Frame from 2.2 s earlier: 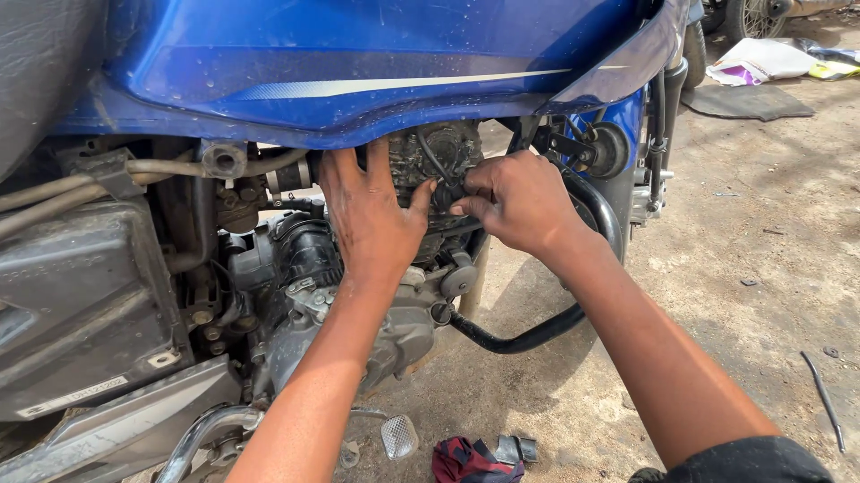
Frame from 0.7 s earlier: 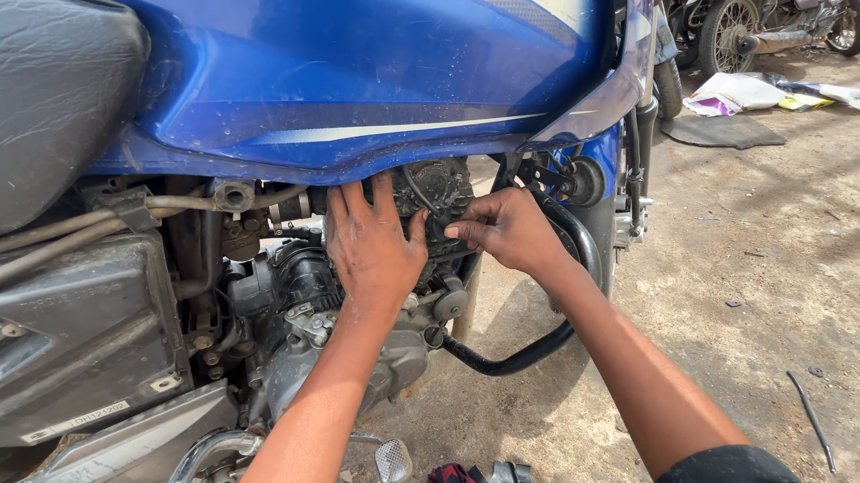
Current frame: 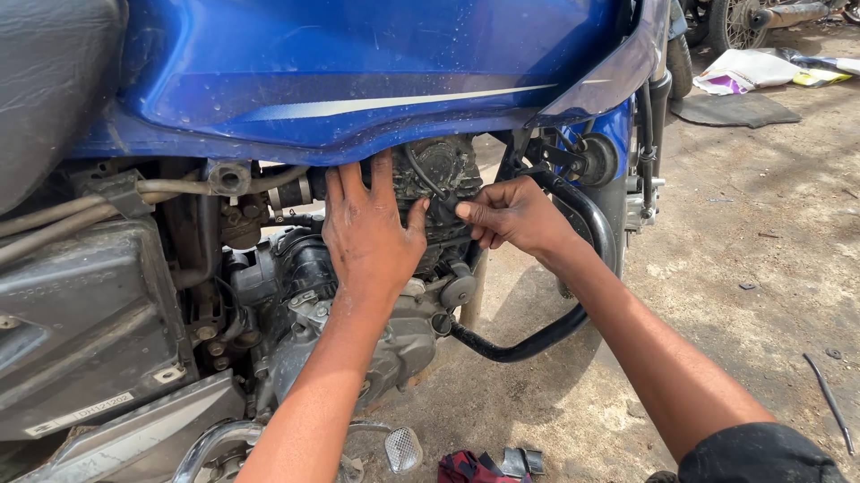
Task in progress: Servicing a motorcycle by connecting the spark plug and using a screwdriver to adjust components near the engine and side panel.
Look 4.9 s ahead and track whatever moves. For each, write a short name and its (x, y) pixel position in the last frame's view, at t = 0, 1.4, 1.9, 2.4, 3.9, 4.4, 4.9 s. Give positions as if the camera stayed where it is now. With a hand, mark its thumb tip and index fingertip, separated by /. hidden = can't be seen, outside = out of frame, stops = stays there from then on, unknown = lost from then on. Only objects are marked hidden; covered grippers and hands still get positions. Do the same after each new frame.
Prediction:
left hand: (425, 208)/(381, 140) (444, 216)/(380, 142) (441, 216)/(381, 146) (439, 216)/(379, 143) (444, 227)/(375, 147) stops

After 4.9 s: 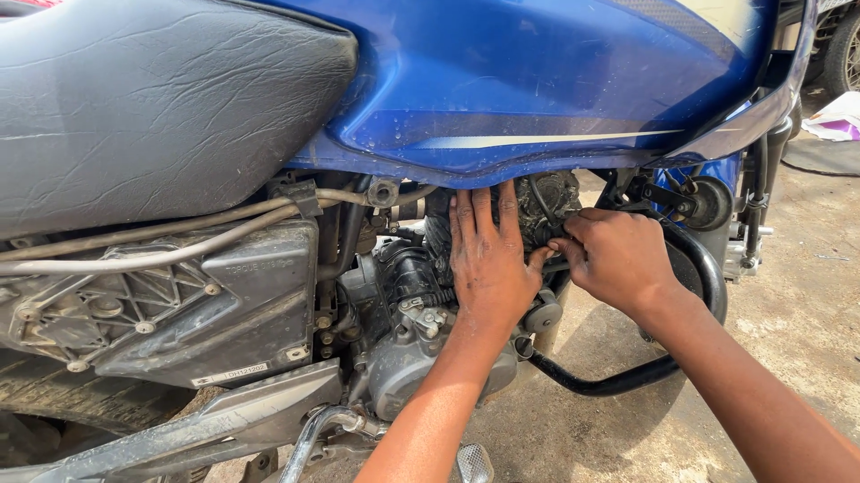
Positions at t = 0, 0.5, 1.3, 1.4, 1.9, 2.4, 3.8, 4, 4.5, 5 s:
left hand: (551, 254)/(500, 173) (546, 254)/(501, 174) (548, 252)/(503, 175) (548, 252)/(503, 174) (560, 248)/(508, 175) (556, 249)/(511, 174) (554, 235)/(499, 186) stops
right hand: (557, 241)/(571, 238) (556, 244)/(567, 239) (554, 240)/(570, 243) (554, 238)/(570, 245) (558, 247)/(582, 246) (557, 245)/(586, 251) (573, 238)/(569, 235) (567, 240)/(569, 241) stops

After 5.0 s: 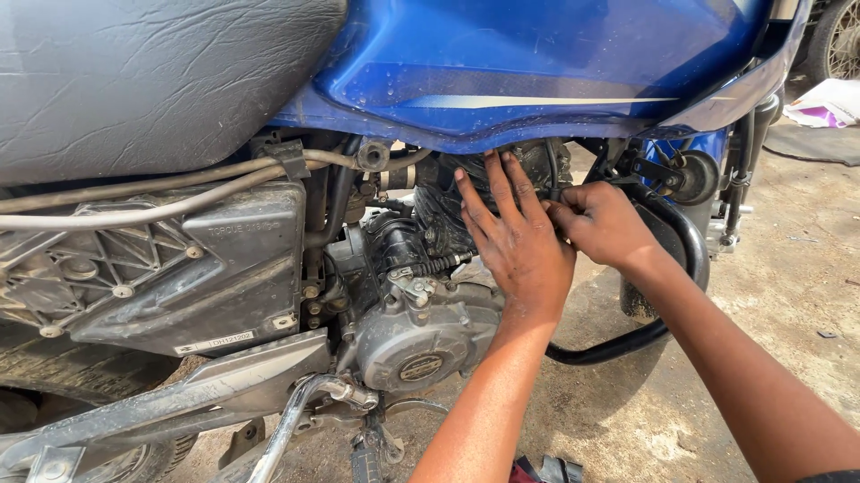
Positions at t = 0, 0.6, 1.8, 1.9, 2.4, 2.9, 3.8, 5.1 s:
black spark plug cap: (555, 199) (541, 201) (540, 204) (542, 204) (545, 204) (590, 203) (588, 212) (541, 205)
left hand: (547, 214)/(503, 157) (527, 226)/(504, 151) (533, 230)/(506, 155) (533, 229)/(505, 155) (522, 234)/(503, 155) (519, 231)/(500, 156) (515, 228)/(503, 154) (510, 229)/(500, 155)
right hand: (551, 208)/(556, 221) (540, 217)/(563, 214) (538, 214)/(563, 223) (540, 213)/(559, 212) (539, 219)/(570, 224) (604, 198)/(615, 218) (607, 200)/(609, 227) (545, 209)/(546, 234)

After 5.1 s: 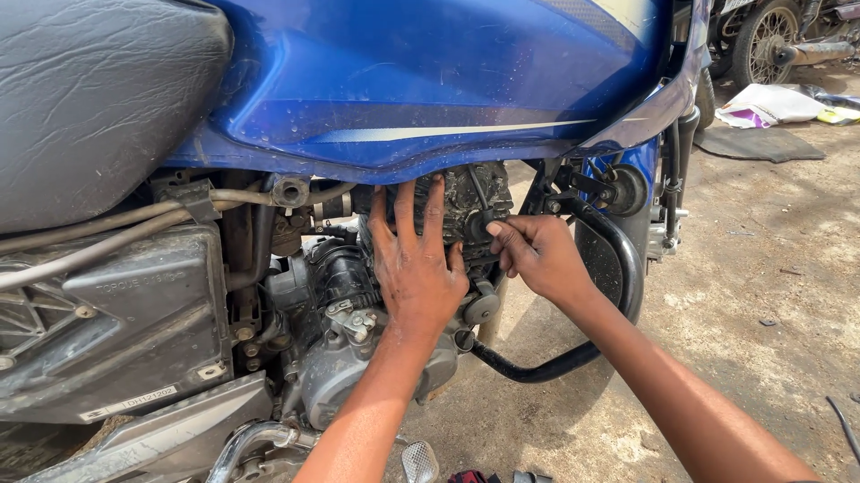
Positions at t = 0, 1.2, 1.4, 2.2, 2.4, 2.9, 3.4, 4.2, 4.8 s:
black spark plug cap: (486, 224) (479, 224) (485, 225) (510, 228) (515, 217) (478, 222) stops
left hand: (457, 250)/(437, 178) (462, 245)/(441, 186) (455, 248)/(442, 183) (445, 246)/(435, 184) (446, 244)/(436, 183) (445, 246)/(433, 182) (443, 233)/(385, 168) (434, 230)/(385, 165) (436, 230)/(383, 163)
right hand: (490, 229)/(494, 253) (482, 233)/(512, 246) (481, 249)/(509, 247) (522, 228)/(538, 248) (527, 217)/(536, 233) (480, 235)/(496, 232) (485, 236)/(499, 233) (476, 226)/(484, 248) (477, 221)/(489, 249)

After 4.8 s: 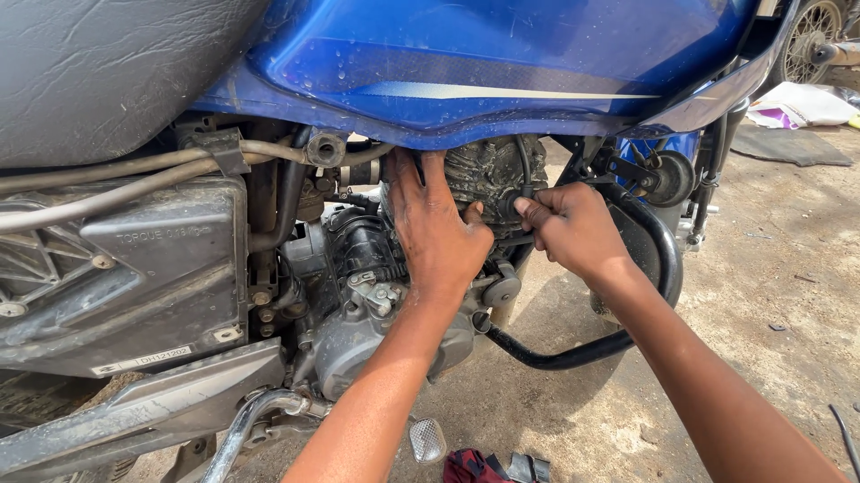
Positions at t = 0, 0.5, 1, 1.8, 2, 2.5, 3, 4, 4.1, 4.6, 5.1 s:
black spark plug cap: (521, 203) (524, 200) (527, 198) (533, 209) (533, 206) (525, 209) (533, 206) (524, 205) (523, 205) (527, 217) (538, 238)
left hand: (475, 209)/(429, 130) (480, 207)/(438, 135) (482, 205)/(439, 131) (484, 210)/(447, 136) (485, 209)/(446, 136) (481, 206)/(446, 134) (484, 208)/(448, 134) (480, 208)/(440, 133) (480, 208)/(440, 134) (479, 211)/(444, 145) (485, 253)/(475, 179)
right hand: (518, 203)/(528, 234) (525, 206)/(550, 223) (529, 206)/(531, 230) (529, 213)/(548, 230) (528, 205)/(540, 231) (528, 213)/(543, 213) (524, 206)/(537, 237) (525, 209)/(544, 228) (525, 203)/(532, 230) (521, 204)/(524, 232) (529, 230)/(533, 251)

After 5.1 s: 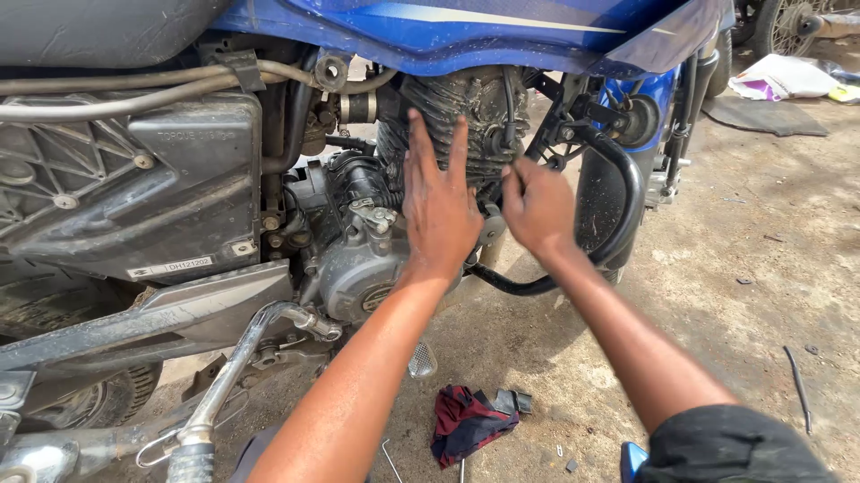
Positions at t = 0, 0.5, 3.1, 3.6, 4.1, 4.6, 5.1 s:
long screwdriver with green handle: hidden hidden hidden (445, 346) (352, 314) (225, 420) (343, 439)
left hand: (467, 188)/(457, 112) (480, 427)/(463, 384) unknown
right hand: (507, 168)/(511, 188) (484, 457)/(487, 464) unknown

